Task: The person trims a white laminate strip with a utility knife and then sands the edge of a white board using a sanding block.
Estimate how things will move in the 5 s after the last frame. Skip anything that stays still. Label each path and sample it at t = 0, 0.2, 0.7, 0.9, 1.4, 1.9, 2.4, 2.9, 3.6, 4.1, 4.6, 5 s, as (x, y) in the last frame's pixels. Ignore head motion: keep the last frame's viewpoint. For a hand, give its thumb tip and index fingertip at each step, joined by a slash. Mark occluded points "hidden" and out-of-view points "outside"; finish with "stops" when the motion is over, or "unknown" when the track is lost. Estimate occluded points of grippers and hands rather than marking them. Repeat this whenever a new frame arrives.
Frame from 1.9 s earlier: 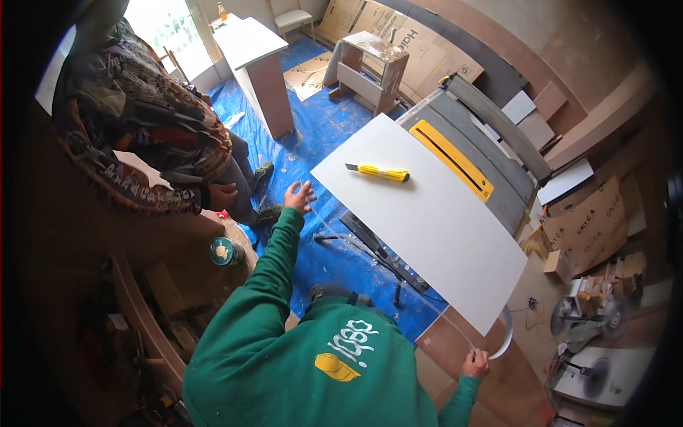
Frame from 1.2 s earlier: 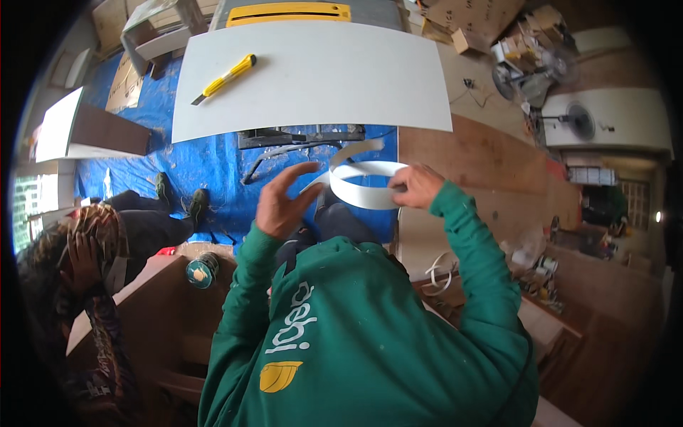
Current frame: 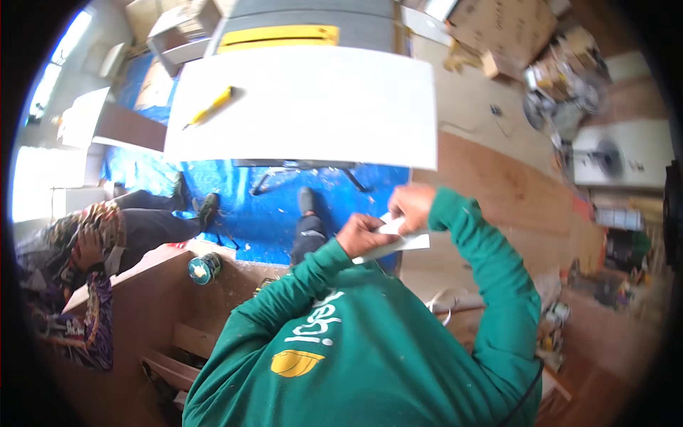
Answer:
yellow utility knife: (211, 107) (211, 107) (233, 113) (309, 86) (457, 252) (540, 245) (565, 237) (553, 234) (549, 214) (515, 213) (509, 207) (509, 205)
white laminate strip: (393, 237) (357, 192) (363, 187) (354, 229) (474, 233) (529, 225) (553, 215) (542, 221) (525, 203) (510, 202) stops
left hand: (392, 232)/(388, 232) (378, 219)/(373, 217) (370, 217)/(367, 209) (384, 217)/(381, 205) (468, 233)/(461, 226) (520, 215)/(514, 209) (530, 195)/(523, 191) (526, 214)/(519, 211) (510, 201)/(506, 198) stops
right hand: (401, 227)/(396, 216) (351, 173)/(349, 160) (221, 121)/(225, 121) (317, 106)/(315, 95) (467, 241)/(453, 244) (546, 237)/(542, 238) (566, 229)/(565, 230) (552, 226)/(552, 229) (547, 209)/(548, 211) (516, 211)/(515, 211) (509, 208)/(509, 208) (509, 206)/(509, 207)

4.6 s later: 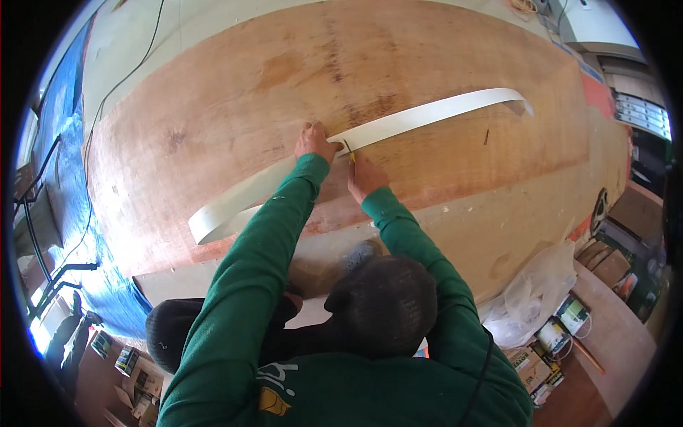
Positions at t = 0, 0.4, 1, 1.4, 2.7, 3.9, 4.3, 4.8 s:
yellow utility knife: (352, 158) (350, 152) (347, 151) (348, 149) (352, 168) (408, 272) stops
white laminate strip: (355, 139) (352, 137) (351, 137) (349, 140) (348, 141) (399, 158) (434, 180) (452, 241)
left hand: (339, 146)/(324, 138) (341, 149)/(325, 144) (338, 146)/(326, 143) (335, 146)/(325, 142) (334, 147)/(322, 143) (383, 174)/(387, 159) (415, 204)/(422, 185) (423, 263)/(440, 230)
right hand: (351, 163)/(356, 159) (349, 157)/(356, 157) (350, 159)/(356, 159) (351, 161)/(356, 158) (350, 174)/(357, 176) (429, 142)/(417, 137) (472, 161)/(456, 154) (494, 214)/(461, 204)

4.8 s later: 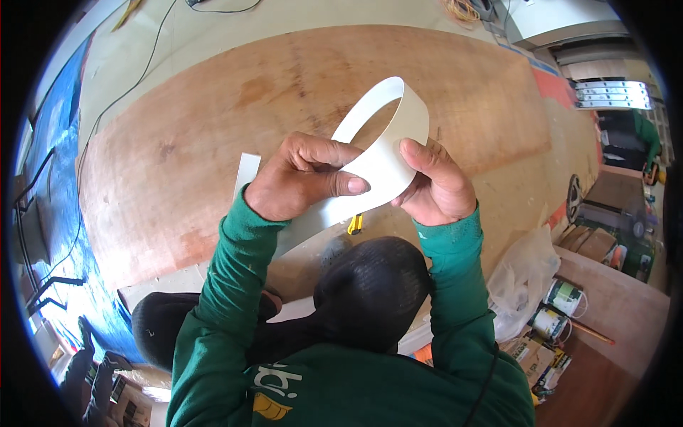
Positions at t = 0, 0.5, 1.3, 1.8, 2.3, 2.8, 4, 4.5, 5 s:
white laminate strip: (384, 171) (388, 162) (373, 154) (367, 149) (369, 136) (379, 155) (369, 188) (349, 112) (363, 110)
left hand: (362, 190)/(374, 167) (370, 181)/(377, 165) (360, 169)/(365, 152) (354, 167)/(360, 147) (356, 160)/(357, 143) (362, 168)/(373, 152) (363, 190)/(368, 171) (339, 127)/(333, 126) (359, 144)/(353, 117)
right hand: (412, 141)/(386, 142) (412, 137)/(395, 133) (393, 138)/(374, 136) (384, 130)/(372, 138) (370, 142)/(361, 135) (368, 170)/(392, 115) (391, 213)/(366, 167) (370, 124)/(377, 127) (371, 131)/(374, 108)

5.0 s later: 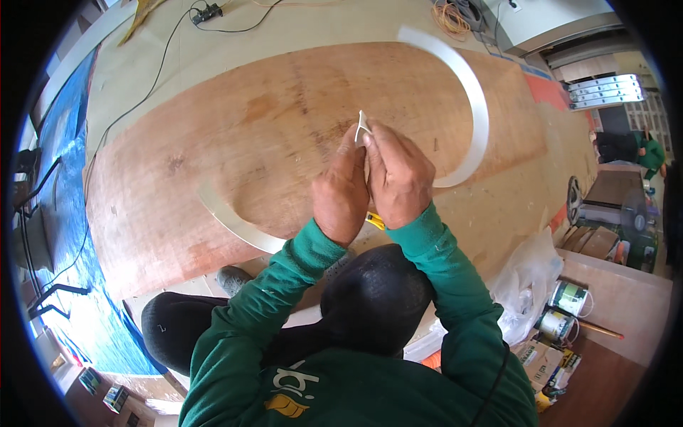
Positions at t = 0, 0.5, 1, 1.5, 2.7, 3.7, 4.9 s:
yellow utility knife: (375, 221) (375, 221) (375, 221) (349, 204) (305, 177) (307, 179) (323, 192)
white laminate strip: (362, 123) (362, 119) (338, 175) (313, 181) (310, 184) (309, 184) (315, 187)
left hand: (359, 155)/(354, 130) (343, 146)/(347, 121) (322, 180)/(330, 174) (299, 184)/(292, 184) (305, 185)/(293, 188) (307, 185)/(296, 189) (310, 189)/(302, 191)
right hand: (370, 141)/(372, 121) (369, 137)/(370, 114) (364, 160)/(359, 160) (351, 219)/(354, 210) (317, 192)/(322, 189) (320, 195)/(323, 189) (335, 207)/(334, 203)

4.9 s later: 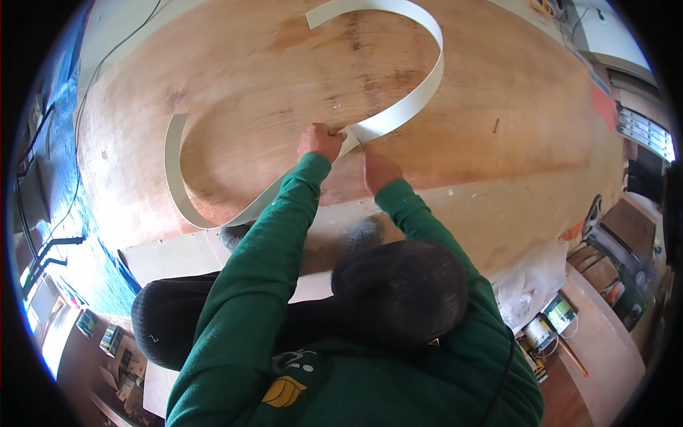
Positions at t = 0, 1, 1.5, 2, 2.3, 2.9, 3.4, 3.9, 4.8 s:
yellow utility knife: (362, 147) (399, 190) (399, 190) (399, 190) (399, 190) (381, 201) (364, 144) (354, 146) (348, 149)
white laminate strip: (351, 137) (402, 140) (418, 169) (398, 146) (349, 137) (353, 143) (350, 141) (346, 145) (341, 148)
left hand: (344, 138)/(334, 137) (378, 151)/(379, 147) (411, 179)/(414, 174) (381, 157)/(377, 154) (343, 145)/(335, 146) (346, 145)/(336, 152) (341, 154)/(330, 155) stops
right hand: (370, 165)/(370, 160) (430, 131)/(422, 122) (432, 144)/(418, 143) (428, 135)/(421, 131) (384, 136)/(400, 131) (371, 203)/(375, 190) (366, 151)/(370, 149) (359, 158)/(362, 157) (356, 157)/(357, 154)

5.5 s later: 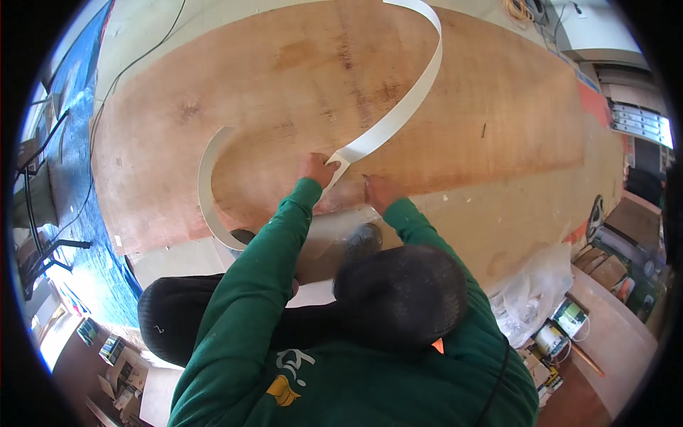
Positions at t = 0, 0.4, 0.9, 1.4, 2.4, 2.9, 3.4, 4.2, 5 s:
yellow utility knife: (367, 181) (395, 201) (406, 199) (390, 206) hidden hidden hidden hidden hidden
white laminate strip: (341, 159) (367, 166) (218, 142) (187, 141) (104, 385) hidden hidden (93, 413) hidden
white laminate strip: hidden hidden (419, 121) (372, 127) (365, 155) hidden hidden hidden hidden
left hand: (339, 165)/(331, 165) (360, 171)/(353, 165) (220, 137)/(218, 134) (188, 148)/(186, 141) (101, 394)/(107, 378) unknown
right hand: (367, 185)/(370, 179) (420, 133)/(413, 128) (380, 193)/(382, 179) (397, 216)/(397, 204) (450, 321)/(470, 294) unknown

